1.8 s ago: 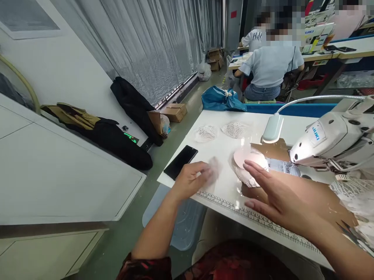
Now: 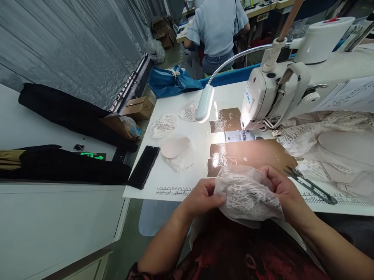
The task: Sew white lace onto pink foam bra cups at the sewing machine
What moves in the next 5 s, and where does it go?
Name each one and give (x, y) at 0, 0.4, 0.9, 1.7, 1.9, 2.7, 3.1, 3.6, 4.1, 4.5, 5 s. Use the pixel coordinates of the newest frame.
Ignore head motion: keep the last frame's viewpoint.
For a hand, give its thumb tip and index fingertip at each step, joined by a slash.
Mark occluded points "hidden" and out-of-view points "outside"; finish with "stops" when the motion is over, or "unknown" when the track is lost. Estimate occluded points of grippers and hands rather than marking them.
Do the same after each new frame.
pink foam bra cup with white lace: (247, 196) (233, 184) (243, 192) (246, 194) (248, 193) (214, 150) (225, 145) (225, 144) (225, 141) (225, 141) (236, 167)
left hand: (228, 198)/(233, 191) (212, 167)/(225, 173) (240, 203)/(230, 165) (246, 180)/(243, 182) (248, 183)/(245, 182) (207, 140)/(203, 150) (251, 155)/(243, 159) (243, 146)/(246, 144) (241, 143)/(245, 139) (238, 142)/(241, 135) (235, 161)/(246, 160)
right hand: (251, 194)/(256, 182) (256, 181)/(246, 183) (245, 186)/(250, 191) (247, 174)/(247, 177) (248, 175)/(248, 180) (265, 157)/(260, 156) (258, 150)/(247, 152) (258, 150)/(245, 147) (259, 150)/(244, 144) (260, 150)/(244, 144) (257, 149)/(246, 148)

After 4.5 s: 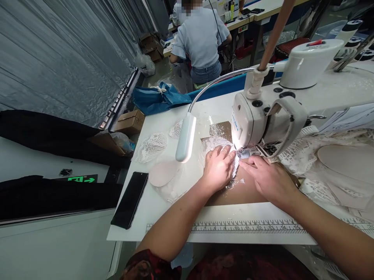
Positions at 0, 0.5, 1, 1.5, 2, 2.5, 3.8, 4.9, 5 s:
pink foam bra cup with white lace: (220, 159) (235, 194) (235, 190) (231, 183) (222, 175) (224, 177) (222, 175) (217, 155) (217, 155)
left hand: (233, 162)/(236, 153) (232, 191)/(245, 188) (237, 174)/(239, 163) (231, 171)/(238, 157) (238, 178)/(233, 180) (233, 179)/(238, 177) (234, 182)/(242, 172) (228, 163)/(236, 158) (227, 161)/(237, 156)
right hand: (258, 171)/(240, 163) (255, 172)/(243, 170) (256, 172)/(244, 167) (254, 169)/(243, 164) (264, 175)/(252, 174) (268, 188)/(248, 185) (264, 185)/(248, 182) (257, 169)/(238, 160) (257, 168)/(238, 160)

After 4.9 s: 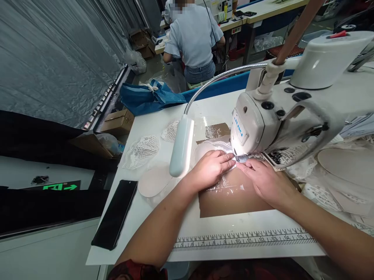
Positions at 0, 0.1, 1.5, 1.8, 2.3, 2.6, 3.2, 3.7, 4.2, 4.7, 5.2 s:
pink foam bra cup with white lace: (214, 159) (214, 159) (227, 188) (226, 186) (225, 181) (225, 181) (223, 169) (219, 163) (218, 161) (220, 163) (220, 164)
left hand: (227, 168)/(235, 162) (226, 166)/(236, 160) (240, 185)/(240, 171) (239, 182)/(238, 167) (239, 182)/(237, 179) (239, 181)/(240, 170) (233, 173)/(238, 165) (231, 173)/(233, 163) (233, 180)/(235, 171) (234, 179)/(240, 170) (236, 183)/(239, 171)
right hand: (257, 174)/(237, 165) (257, 173)/(237, 165) (257, 175)/(240, 168) (255, 175)/(240, 168) (254, 183)/(242, 183) (255, 177)/(241, 173) (254, 175)/(239, 169) (254, 173)/(238, 164) (255, 178)/(236, 170) (259, 178)/(242, 171) (260, 177)/(242, 169)

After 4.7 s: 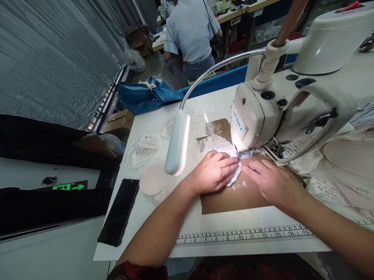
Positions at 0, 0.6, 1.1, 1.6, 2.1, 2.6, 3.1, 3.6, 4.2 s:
left hand: (235, 176)/(241, 165) (237, 180)/(241, 167) (234, 177)/(236, 170) (236, 182)/(239, 179) (239, 179)/(241, 173) (239, 172)/(239, 161) (233, 178)/(235, 166) (234, 170)/(234, 170) (239, 172)/(229, 170)
right hand: (262, 173)/(243, 167) (262, 172)/(243, 165) (260, 173)/(242, 166) (259, 181)/(241, 179) (257, 179)/(240, 177) (259, 175)/(242, 171) (257, 165)/(244, 158) (242, 165)/(240, 163) (247, 167)/(239, 166)

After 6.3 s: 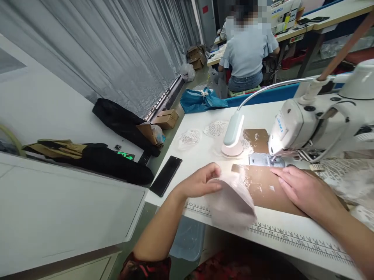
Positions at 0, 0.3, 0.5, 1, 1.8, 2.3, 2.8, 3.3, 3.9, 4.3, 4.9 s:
pink foam bra cup with white lace: (231, 198) (268, 196) (265, 192) (268, 193) (256, 179) (255, 178) (255, 178) (255, 178) (254, 175) (255, 173) (254, 167)
left hand: (224, 186)/(221, 180) (262, 177)/(267, 168) (262, 167)/(263, 167) (275, 179)/(275, 174) (262, 172)/(269, 166) (267, 183)/(270, 173) (266, 183)/(273, 173) (266, 177)/(270, 166) (265, 176)/(274, 170) (266, 172)/(273, 167) (265, 169)/(269, 161)
right hand: (283, 177)/(272, 171) (281, 183)/(280, 188) (278, 183)/(280, 191) (280, 180)/(275, 174) (288, 172)/(277, 166) (290, 180)/(275, 175) (287, 178)/(272, 173) stops

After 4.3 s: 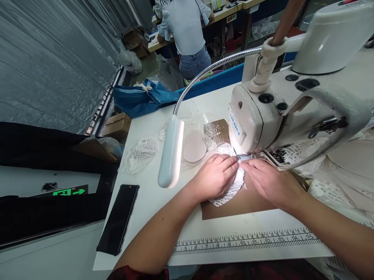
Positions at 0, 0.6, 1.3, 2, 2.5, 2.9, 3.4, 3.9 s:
pink foam bra cup with white lace: (226, 176) (224, 168) (220, 165) stops
left hand: (236, 175)/(241, 165) (234, 171)/(236, 159) (230, 186)/(232, 161) (223, 215)/(221, 218) (236, 200)/(235, 180) (231, 229)/(244, 209) (239, 191)/(238, 169) (234, 180)/(237, 169)
right hand: (255, 171)/(240, 164) (255, 172)/(241, 168) (254, 178)/(238, 174) (255, 177)/(239, 174) stops

